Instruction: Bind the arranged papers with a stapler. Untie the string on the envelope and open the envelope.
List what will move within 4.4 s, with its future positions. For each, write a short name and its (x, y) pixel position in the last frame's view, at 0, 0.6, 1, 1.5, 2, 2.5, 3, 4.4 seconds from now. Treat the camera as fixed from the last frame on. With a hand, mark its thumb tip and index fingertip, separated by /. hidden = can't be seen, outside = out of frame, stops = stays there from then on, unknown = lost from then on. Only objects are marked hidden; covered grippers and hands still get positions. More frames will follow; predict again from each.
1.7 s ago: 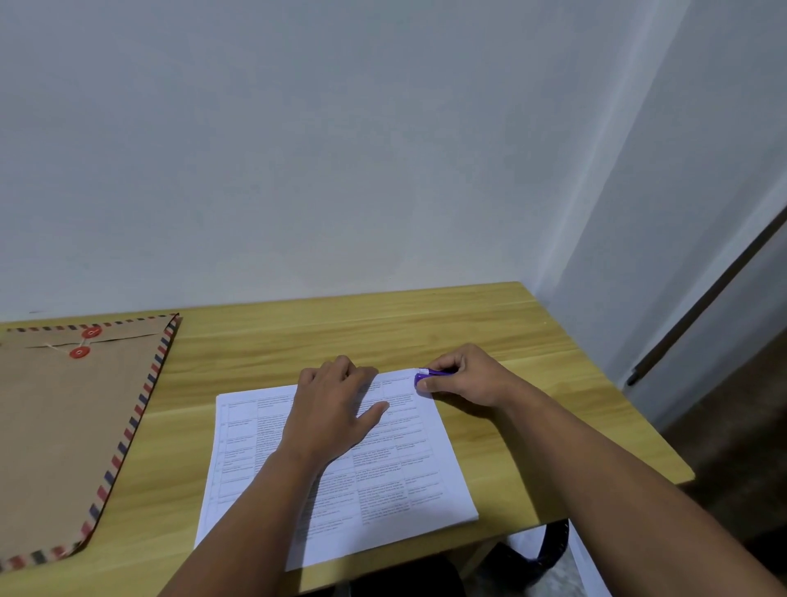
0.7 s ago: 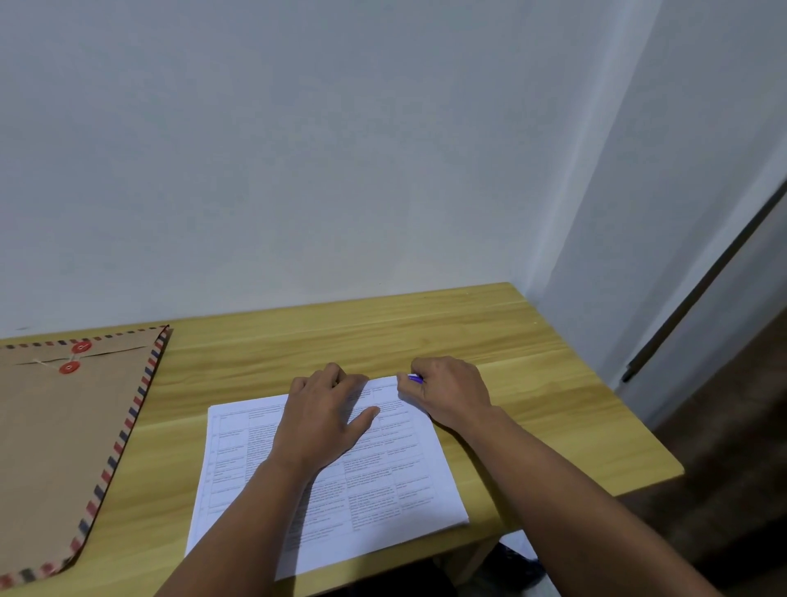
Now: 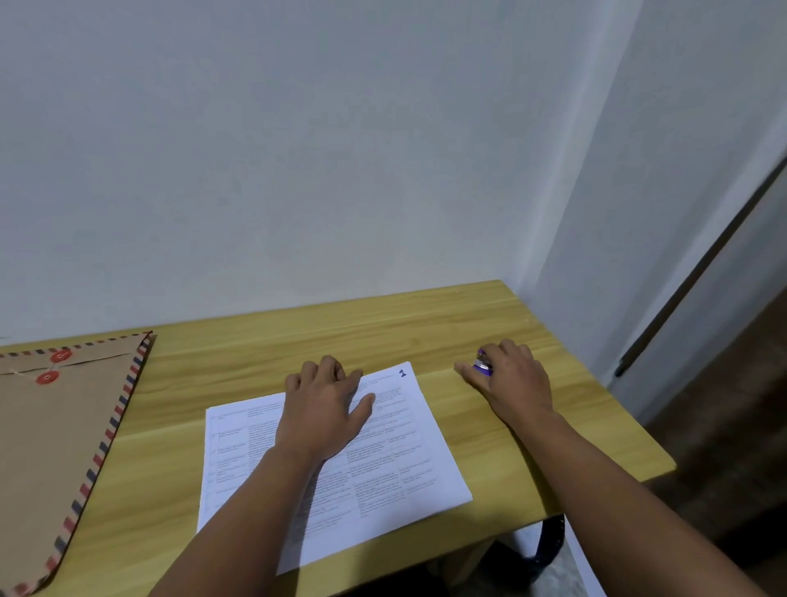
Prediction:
brown string-tie envelope with striped border: (43, 455) (43, 455) (43, 473) (68, 507) (96, 554) (56, 557) stops
left hand: (367, 397)/(359, 381) (213, 357)/(211, 343) outside (11, 477)/(2, 440) (32, 505)/(23, 494) (25, 459)/(36, 421) stops
right hand: (461, 366)/(483, 363) (336, 321)/(343, 313) (49, 426)/(73, 382) (58, 508)/(105, 431) (97, 481)/(116, 464) (83, 418)/(85, 411) (77, 458)/(98, 444) (141, 398)/(156, 396)

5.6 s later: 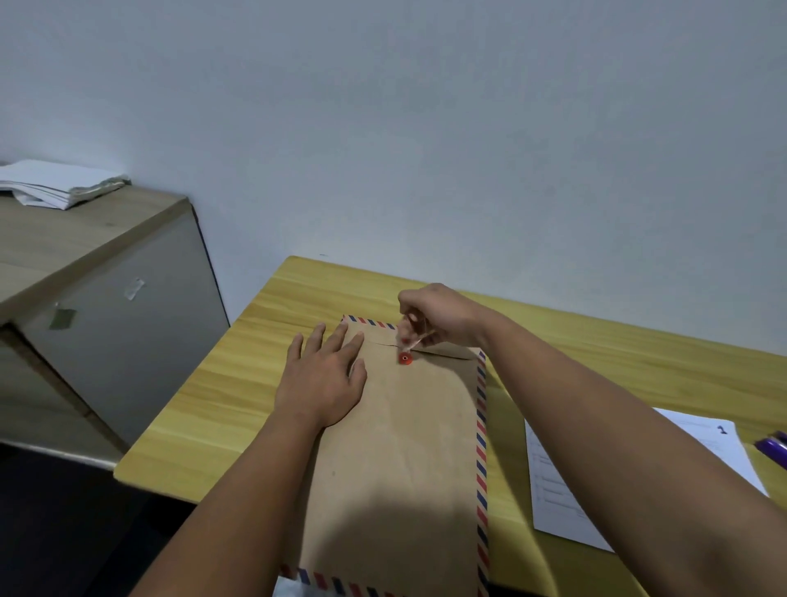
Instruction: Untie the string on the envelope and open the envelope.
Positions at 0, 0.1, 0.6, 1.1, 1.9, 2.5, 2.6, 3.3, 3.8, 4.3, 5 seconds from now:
brown string-tie envelope with striped border: (393, 449) (393, 449) (393, 449) (393, 449) (393, 449) (399, 441) (399, 441) (397, 440) (374, 376) (397, 419) (400, 420)
left hand: (360, 360)/(359, 332) (360, 359)/(359, 332) (360, 360)/(360, 332) (360, 360)/(361, 333) (360, 360)/(360, 331) (360, 362)/(360, 343) (362, 363)/(362, 341) (382, 364)/(366, 322) (470, 384)/(438, 357) (507, 453)/(475, 384) (519, 442)/(494, 368)
right hand: (405, 314)/(416, 319) (404, 329)/(421, 326) (410, 322)/(407, 334) (437, 355)/(436, 356) (411, 369)/(414, 366) (437, 301)/(439, 297) (421, 322)/(435, 291) (436, 331)/(434, 336) (506, 383)/(509, 386) (525, 444)/(526, 469) (532, 421)/(517, 431)

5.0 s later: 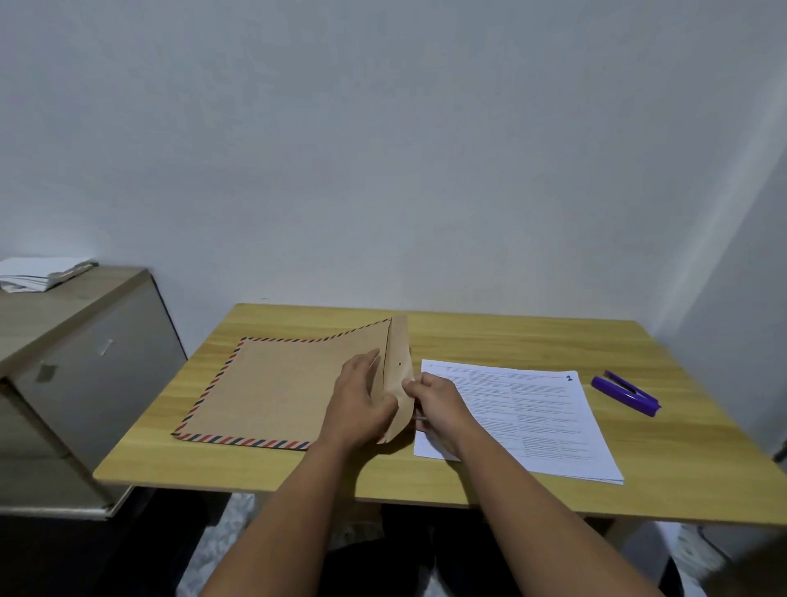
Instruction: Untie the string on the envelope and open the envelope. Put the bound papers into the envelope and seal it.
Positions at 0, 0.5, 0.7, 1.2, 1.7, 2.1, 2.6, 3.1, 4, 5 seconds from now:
stack of printed white papers: (514, 417) (514, 417) (514, 417) (499, 417) (493, 417) (510, 352) (487, 338) (460, 353) (423, 382) (406, 386)
brown string-tie envelope with striped border: (296, 388) (286, 390) (291, 386) (289, 381) (288, 381) (289, 386) (286, 387) (294, 378) (316, 380) (317, 383)
left hand: (392, 397)/(376, 352) (366, 388)/(374, 369) (368, 393)/(374, 367) (374, 400)/(376, 367) (373, 399)/(375, 365) (380, 387)/(376, 353) (381, 384)/(379, 355) (385, 385)/(388, 356) (395, 378)/(404, 349) (396, 385)/(401, 376)
right hand: (406, 384)/(398, 394) (402, 392)/(404, 399) (446, 371)/(454, 368) (521, 415)/(598, 397) (542, 416)/(578, 413) (602, 322)/(573, 294) (574, 305)/(555, 276) (532, 324)/(525, 300) (444, 376)/(441, 342) (420, 404)/(418, 363)

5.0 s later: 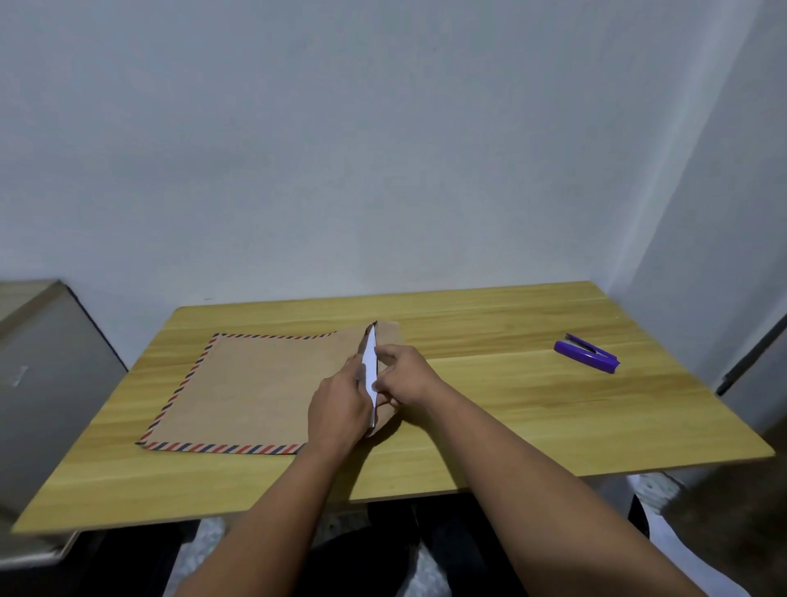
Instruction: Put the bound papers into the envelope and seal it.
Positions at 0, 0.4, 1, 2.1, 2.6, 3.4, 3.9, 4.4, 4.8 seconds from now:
brown string-tie envelope with striped border: (267, 389) (266, 394) (299, 415) (398, 426) (401, 432) stops
left hand: (357, 377)/(363, 367) (354, 380)/(361, 351) (385, 362)/(387, 342) (384, 362)/(377, 338) stops
right hand: (386, 393)/(381, 350) (367, 389)/(356, 367) (420, 382)/(408, 379) (397, 354)/(392, 344) (414, 351)/(416, 355) (408, 356)/(409, 357) (392, 357)/(403, 351) (408, 316)/(400, 318) (398, 349)/(402, 354)

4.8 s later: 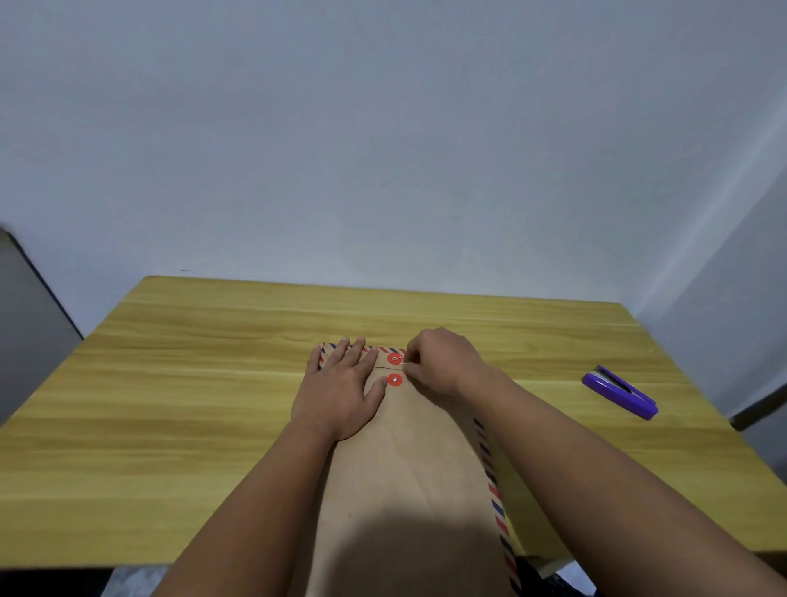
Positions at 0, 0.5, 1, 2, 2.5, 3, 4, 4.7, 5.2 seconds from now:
left hand: (383, 374)/(374, 344) (383, 375)/(373, 343) (383, 375)/(374, 344) (374, 373)/(370, 349) (368, 368)/(369, 352) (349, 369)/(358, 347) stops
right hand: (405, 362)/(409, 367) (412, 347)/(433, 351) (459, 273)/(476, 291) (427, 363)/(418, 366) (419, 388)/(407, 398) (405, 381)/(411, 386) (428, 349)/(419, 358) (419, 341)/(412, 344) (389, 356)/(387, 367)

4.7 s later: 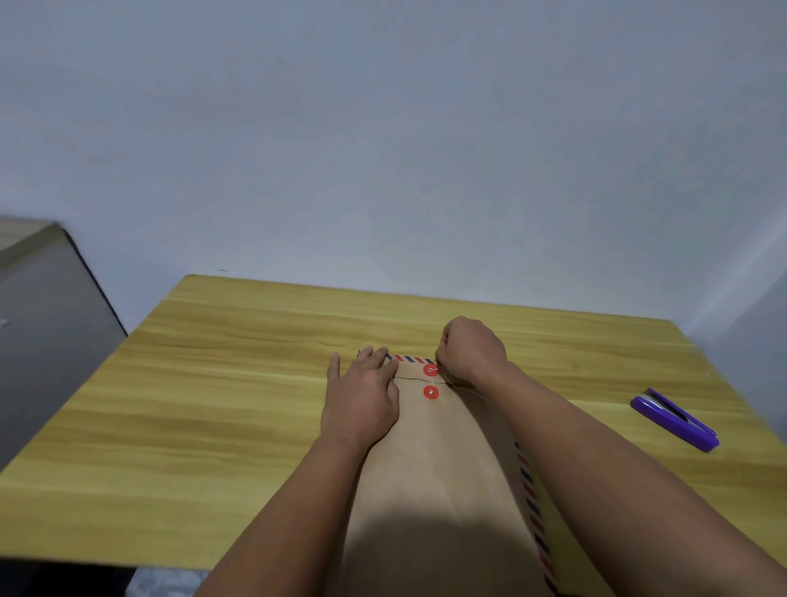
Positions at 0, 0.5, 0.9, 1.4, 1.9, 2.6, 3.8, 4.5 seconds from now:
right hand: (455, 353)/(447, 355) (424, 366)/(422, 378) (459, 395)/(463, 408) (447, 396)/(447, 408) (412, 360)/(420, 370) (454, 384)/(452, 394) (442, 353)/(436, 360) (442, 416)/(456, 429)

